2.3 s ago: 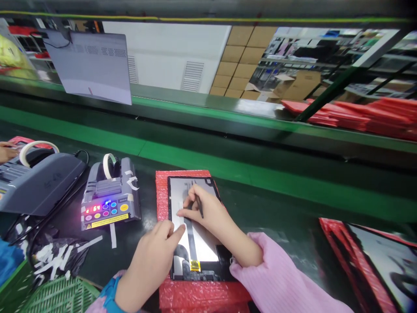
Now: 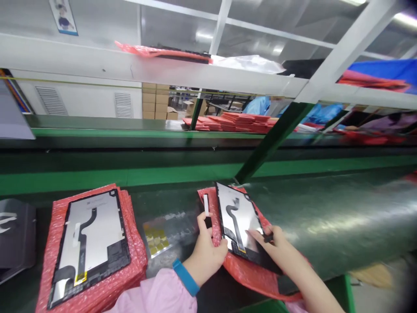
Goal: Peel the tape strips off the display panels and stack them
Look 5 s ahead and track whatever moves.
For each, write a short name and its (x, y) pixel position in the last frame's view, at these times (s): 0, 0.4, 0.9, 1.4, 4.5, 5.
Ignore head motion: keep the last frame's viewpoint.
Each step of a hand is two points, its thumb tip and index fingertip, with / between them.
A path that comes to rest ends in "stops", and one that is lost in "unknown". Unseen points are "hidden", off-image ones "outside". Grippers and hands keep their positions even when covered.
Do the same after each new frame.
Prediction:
black tweezers: (268, 237) (207, 203) (131, 210) hidden hidden hidden
display panel with flex cable: (242, 226) (175, 208) (99, 229) (98, 237) stops
red bubble wrap sleeve: (238, 248) (131, 246) (96, 244) (104, 244) (100, 245) (100, 245)
white tape strip: (207, 204) (66, 229) (24, 232) (25, 244) (6, 292) (36, 265)
left hand: (235, 242)/(213, 219) (99, 245)/(85, 231) (61, 252)/(43, 236) (59, 262)/(43, 248) (72, 309)/(68, 288) outside/(102, 299)
right hand: (250, 230)/(269, 235) (186, 199)/(199, 202) (115, 208)/(134, 209) (125, 207)/(137, 209) unknown

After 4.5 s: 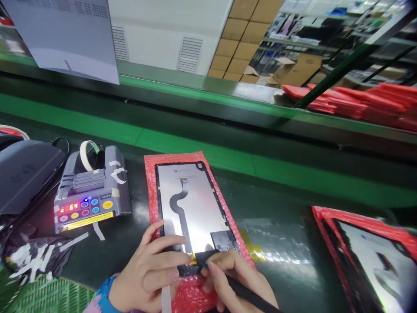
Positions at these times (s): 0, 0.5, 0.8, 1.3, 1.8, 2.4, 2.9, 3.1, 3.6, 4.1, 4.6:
black tweezers: hidden hidden (317, 295) (197, 199) (215, 158) hidden hidden hidden outside outside outside
stack of panels in red bubble wrap: (194, 230) (194, 230) (194, 230) (194, 230) (194, 226) (193, 210) (193, 149) (182, 146) (176, 133) (151, 123) (151, 123)
display panel with flex cable: (192, 214) (192, 214) (192, 214) (192, 214) (193, 215) (192, 202) (188, 140) (183, 138) (176, 122) (149, 114) (149, 114)
display panel with flex cable: (381, 268) (381, 268) (381, 268) (381, 268) (381, 268) (381, 268) (381, 268) (381, 268) (381, 268) (381, 268) outside
red bubble wrap sleeve: (194, 224) (194, 224) (194, 224) (194, 224) (193, 223) (192, 206) (187, 145) (179, 143) (172, 128) (147, 119) (147, 119)
red bubble wrap sleeve: (378, 261) (378, 261) (378, 261) (378, 261) (378, 261) (378, 261) (378, 261) (378, 261) (378, 261) (378, 261) outside
white tape strip: (166, 299) (214, 290) (241, 285) (166, 216) (199, 117) stops
left hand: (167, 274)/(187, 279) outside unknown

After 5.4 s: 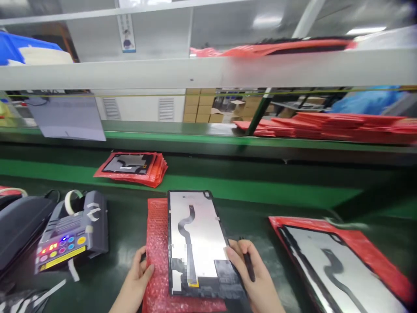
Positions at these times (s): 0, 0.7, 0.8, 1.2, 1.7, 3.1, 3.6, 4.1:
black tweezers: (248, 263) (271, 289) (267, 296) (268, 294) outside outside outside (212, 303)
display panel with flex cable: (199, 243) (168, 256) stops
white tape strip: (73, 270) (73, 270) (73, 270) (73, 270) (73, 267) (141, 269) (159, 286) (182, 308)
small yellow tape piece: hidden hidden hidden hidden (230, 283) (168, 311) (166, 307) (163, 302)
left hand: (155, 261)/(152, 248) (145, 265)/(135, 249) (144, 273)/(138, 256) (106, 280)/(109, 272) (80, 275)/(81, 282) (152, 303)/(143, 268) (163, 300)/(150, 268) outside
right hand: (227, 248)/(242, 256) (260, 269)/(253, 266) (246, 278)/(251, 284) (244, 276)/(249, 290) (241, 288)/(252, 310) (181, 312)/outside (203, 307)/(198, 308) (178, 303)/(204, 306)

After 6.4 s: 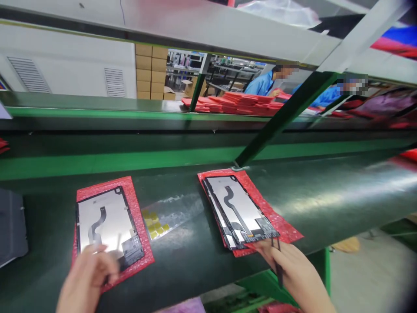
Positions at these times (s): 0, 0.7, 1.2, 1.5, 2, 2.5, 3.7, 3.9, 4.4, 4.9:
black tweezers: (278, 261) (266, 227) (231, 196) (171, 210) (173, 205) (133, 220) (177, 220) (178, 225) (143, 282) (138, 285)
display panel with flex cable: (240, 209) (226, 211) (203, 185) (150, 220) (153, 212) (118, 237) (112, 238) (109, 237) (105, 237) (105, 237)
red bubble wrap sleeve: (246, 213) (238, 233) (153, 227) (120, 254) (106, 242) (113, 242) (109, 238) stops
white tape strip: (119, 243) (189, 197) (97, 235) (33, 267) (19, 294) (24, 283) (59, 250) (53, 251) (66, 310) outside
small yellow tape piece: hidden hidden hidden hidden hidden hidden (154, 220) (151, 221) (106, 279) (101, 279)
left hand: (96, 253)/(101, 251) (221, 227)/(198, 204) (126, 247)/(105, 225) (82, 262)/(55, 259) (69, 287)/(52, 281) (62, 291)/(46, 280) (92, 262)/(74, 246) (86, 262)/(72, 248) (84, 307)/(82, 281) (85, 311)/(77, 286)
right hand: (260, 252)/(255, 252) (245, 220)/(263, 222) (211, 188)/(222, 191) (154, 209)/(169, 207) (152, 202)/(171, 203) (119, 221)/(135, 219) (159, 215)/(170, 222) (162, 218)/(171, 226) (122, 276)/(129, 287) (118, 280)/(124, 290)

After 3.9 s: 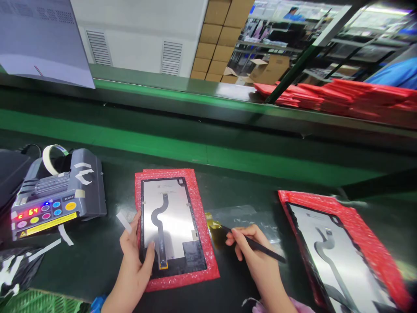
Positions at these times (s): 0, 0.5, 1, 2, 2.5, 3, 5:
black tweezers: (254, 245) (210, 293) (204, 293) (224, 286) (199, 253) (178, 225) outside
white tape strip: (124, 221) (139, 285) (143, 292) (166, 311) (162, 266) (158, 230) (157, 219)
white tape strip: (65, 235) (65, 235) (65, 235) (65, 235) (65, 235) (65, 235) (225, 258)
small yellow tape piece: (214, 224) (167, 267) (164, 265) stops
left hand: (149, 241)/(137, 223) (144, 281)/(154, 265) (145, 284)/(153, 271) (157, 285)/(165, 290) unknown
right hand: (233, 228)/(237, 239) (185, 273)/(190, 287) (180, 274)/(184, 287) (205, 265)/(208, 275) unknown

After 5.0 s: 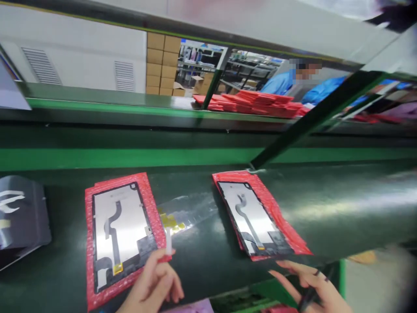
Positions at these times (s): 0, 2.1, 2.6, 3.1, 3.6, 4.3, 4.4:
black tweezers: (310, 291) (160, 231) (159, 233) (162, 227) (205, 232) (210, 238) (211, 239)
display panel with flex cable: (251, 217) (62, 234) (86, 222) (125, 225) (121, 226) (130, 223) (130, 223)
red bubble wrap sleeve: (257, 216) (124, 221) (113, 239) (112, 228) stops
white tape strip: (169, 243) outside outside (77, 228) (85, 231) (91, 225) (91, 225)
left hand: (180, 277)/(186, 254) outside (34, 247)/(15, 251) (96, 234)/(81, 238) (93, 247)/(83, 240) (111, 242)/(89, 238) (113, 242)/(92, 238)
right hand: (275, 278)/(296, 292) (151, 225)/(157, 227) (150, 227)/(156, 233) (154, 239)/(154, 234) (194, 219)/(192, 223) (191, 230)/(199, 240) (193, 229)/(200, 242)

